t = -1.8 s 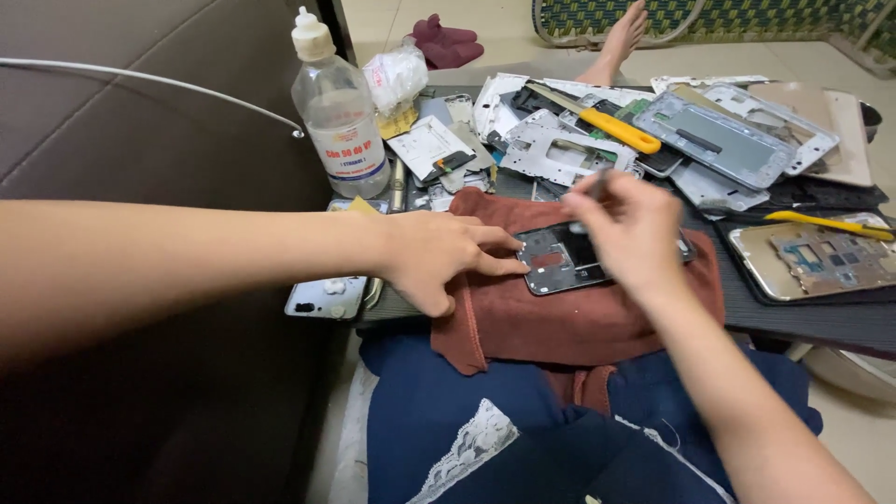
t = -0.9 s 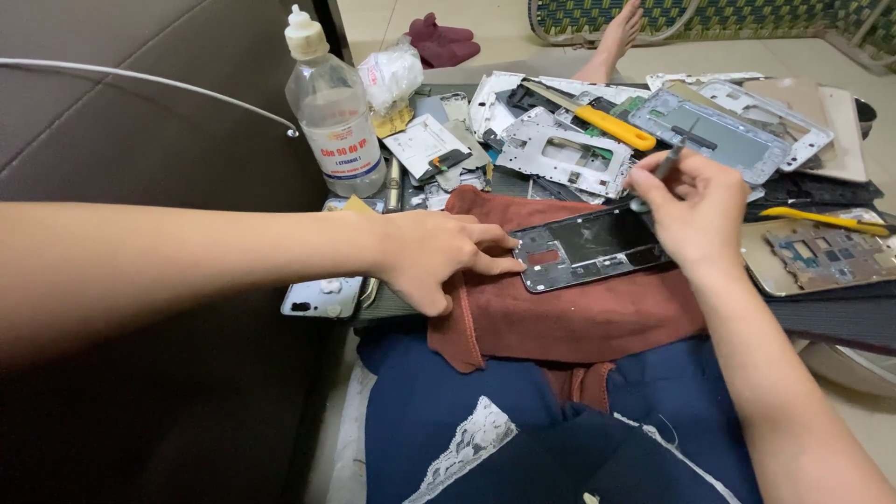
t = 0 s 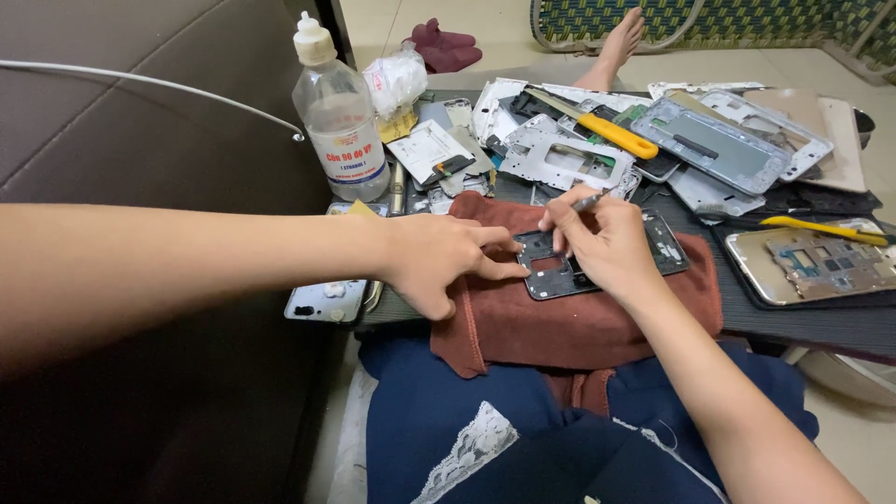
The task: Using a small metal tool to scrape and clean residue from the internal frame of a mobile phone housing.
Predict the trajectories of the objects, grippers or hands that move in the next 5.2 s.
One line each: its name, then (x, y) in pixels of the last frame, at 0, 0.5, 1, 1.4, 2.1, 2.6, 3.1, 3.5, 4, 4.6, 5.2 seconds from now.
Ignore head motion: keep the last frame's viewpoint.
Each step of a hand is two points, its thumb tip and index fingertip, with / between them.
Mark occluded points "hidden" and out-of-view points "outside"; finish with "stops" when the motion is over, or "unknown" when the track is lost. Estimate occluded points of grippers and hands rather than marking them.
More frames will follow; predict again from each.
left hand: (444, 303)/(523, 276) (445, 301)/(524, 276) (445, 301)/(524, 276) (450, 300)/(525, 273) (448, 301)/(525, 276) (446, 303)/(523, 276) (391, 315)/(459, 278) (381, 312)/(446, 269) (388, 311)/(443, 278) (408, 311)/(460, 276) (434, 298)/(504, 268)
right hand: (550, 195)/(545, 223) (594, 175)/(573, 211) (574, 184)/(568, 212) (568, 191)/(566, 201) (547, 211)/(560, 212) (570, 200)/(567, 214) (573, 199)/(571, 209) (574, 199)/(571, 211) (575, 199)/(572, 212) (572, 200)/(571, 213) (564, 204)/(565, 218)

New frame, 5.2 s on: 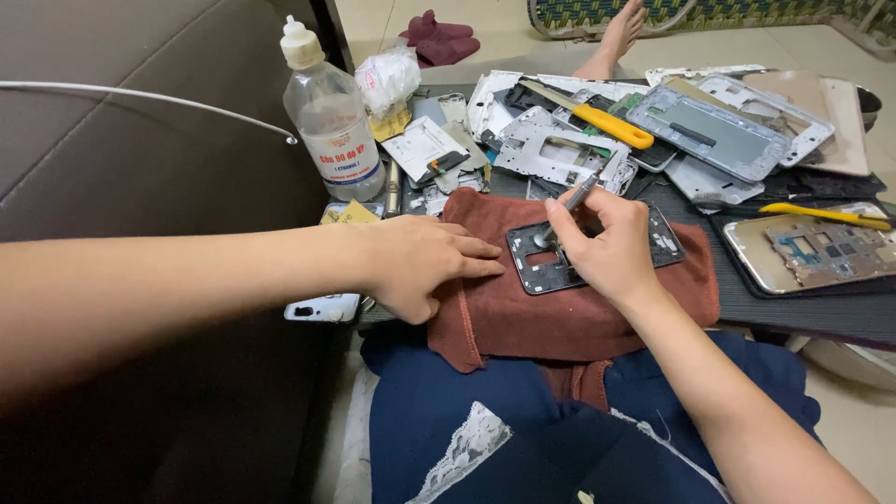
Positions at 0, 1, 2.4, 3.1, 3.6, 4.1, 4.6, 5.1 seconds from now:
small gray metal screwdriver tool: (571, 204) (577, 208) (593, 201) (590, 201) (585, 208) (594, 197) (599, 195) (605, 197)
left hand: (427, 298)/(497, 265) (418, 320)/(475, 279) (435, 309)/(513, 264) (451, 302)/(483, 257) (442, 308)/(482, 253) (452, 295)/(523, 248) (478, 270)/(533, 241) (473, 266)/(529, 242)
right hand: (554, 199)/(555, 213) (558, 202)/(555, 221) (575, 197)/(587, 175) (573, 196)/(581, 176) (566, 202)/(572, 183) (574, 191)/(577, 181) (576, 194)/(580, 189) (581, 193)/(586, 189)

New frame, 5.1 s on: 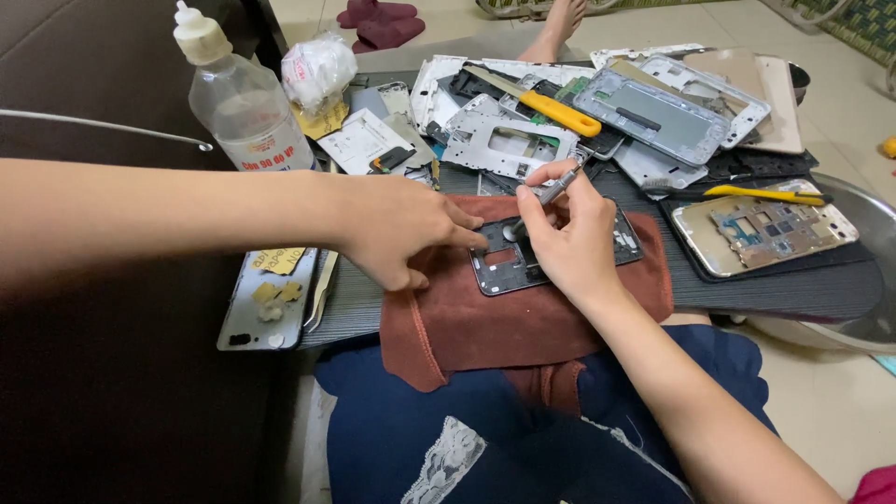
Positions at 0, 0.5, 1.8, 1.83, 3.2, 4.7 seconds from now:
small gray metal screwdriver tool: (550, 193) (544, 195) (542, 197) (542, 197) (540, 199) (534, 206)
left hand: (417, 279)/(475, 245) (412, 285)/(476, 241) (307, 342)/(354, 279) (309, 342)/(356, 279) (339, 309)/(411, 263) (366, 310)/(394, 265)
right hand: (525, 190)/(530, 186) (524, 189)/(527, 183) (520, 190)/(522, 187) (520, 191)/(522, 187) (519, 194)/(520, 192) (514, 201)/(511, 196)

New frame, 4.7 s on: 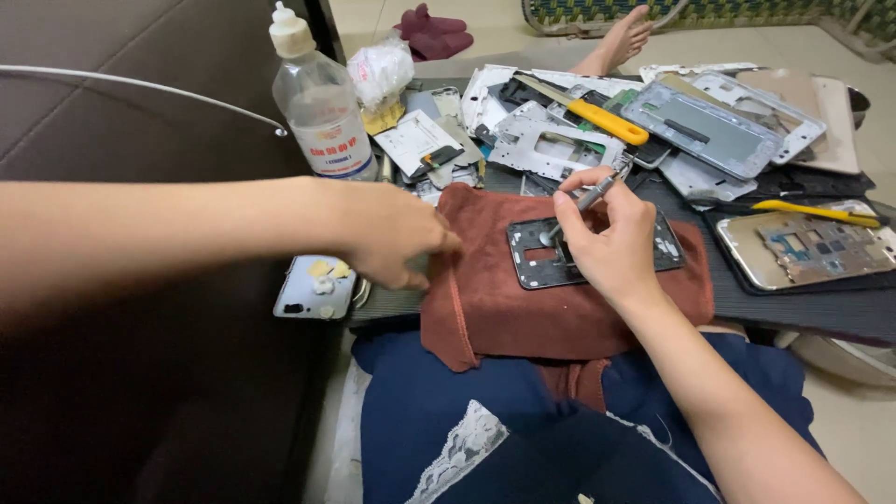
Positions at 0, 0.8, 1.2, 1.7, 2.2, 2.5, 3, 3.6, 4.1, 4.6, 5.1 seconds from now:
left hand: (420, 286)/(446, 249) (413, 272)/(419, 249) (417, 271)/(426, 248) (406, 276)/(421, 248) (416, 278)/(431, 250) (445, 270)/(459, 245) (393, 281)/(401, 254) (402, 279)/(418, 250) (473, 295)/(519, 239) stops
right hand: (566, 196)/(564, 191) (566, 196)/(566, 190) (566, 196)/(566, 191) (568, 197)/(568, 191) (569, 196)/(568, 192) (568, 195)/(567, 191) (567, 196)/(567, 192) (569, 198)/(569, 192) (580, 177)/(566, 205) (560, 196)/(575, 168) (561, 198)/(648, 117)

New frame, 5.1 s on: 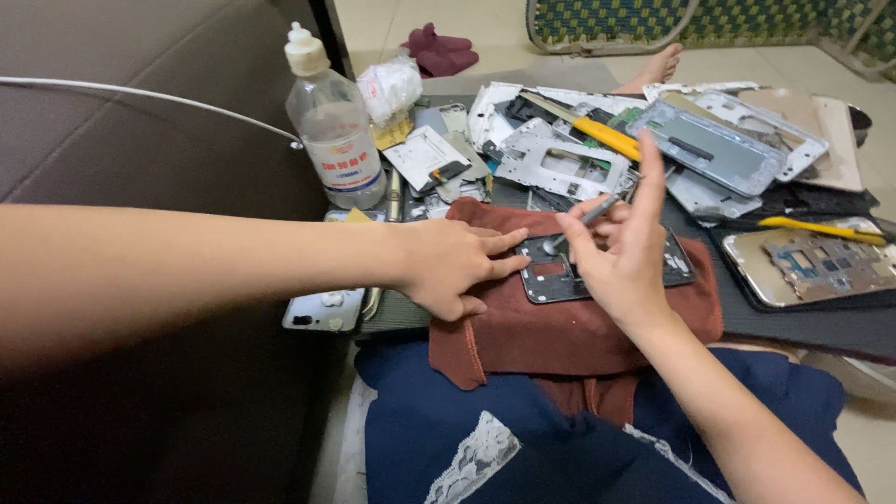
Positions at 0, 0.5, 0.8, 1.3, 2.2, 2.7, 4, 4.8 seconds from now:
small gray metal screwdriver tool: (588, 216) (589, 216) (585, 218) (578, 222) (585, 219) (584, 220) (574, 230) (573, 222)
left hand: (480, 307)/(526, 258) (476, 306)/(523, 259) (476, 305)/(525, 257) (475, 305)/(526, 257) (454, 298)/(519, 262) (444, 297)/(515, 257) (420, 312)/(496, 262) (419, 311)/(491, 266)
right hand: (569, 213)/(655, 135) (580, 199)/(579, 165) (579, 202)/(576, 182) (572, 211)/(569, 191) (581, 211)/(577, 190) (583, 209)/(578, 191) (569, 221)/(567, 199) (569, 215)/(564, 208)

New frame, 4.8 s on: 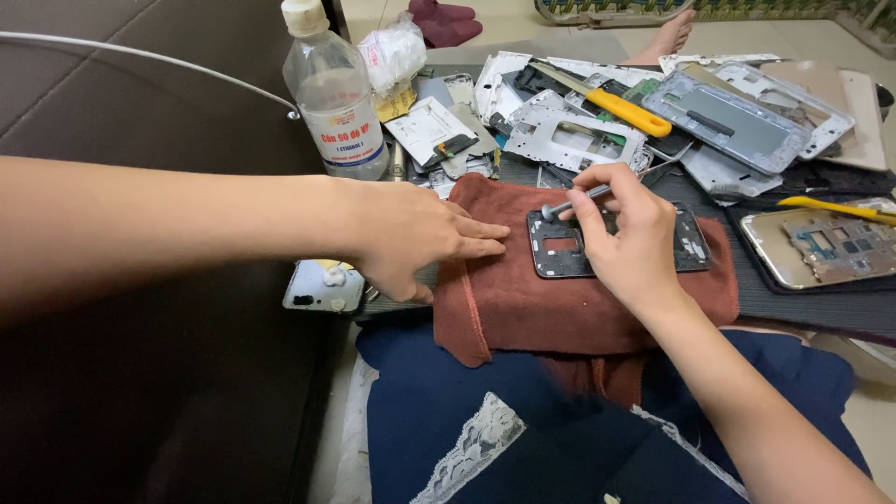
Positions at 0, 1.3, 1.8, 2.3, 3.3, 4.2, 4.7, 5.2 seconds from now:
small gray metal screwdriver tool: (585, 197) (578, 242) (587, 208) (566, 216) (577, 210) (557, 215) (552, 220) (560, 218)
black phone internal frame: (617, 241) (617, 240) (616, 241) (611, 242) (613, 243) (596, 247) stops
right hand: (581, 190)/(576, 182) (562, 196)/(565, 219) (580, 189)/(598, 137) (544, 224)/(616, 117) (556, 213)/(550, 219) (526, 221)/(518, 226) stops

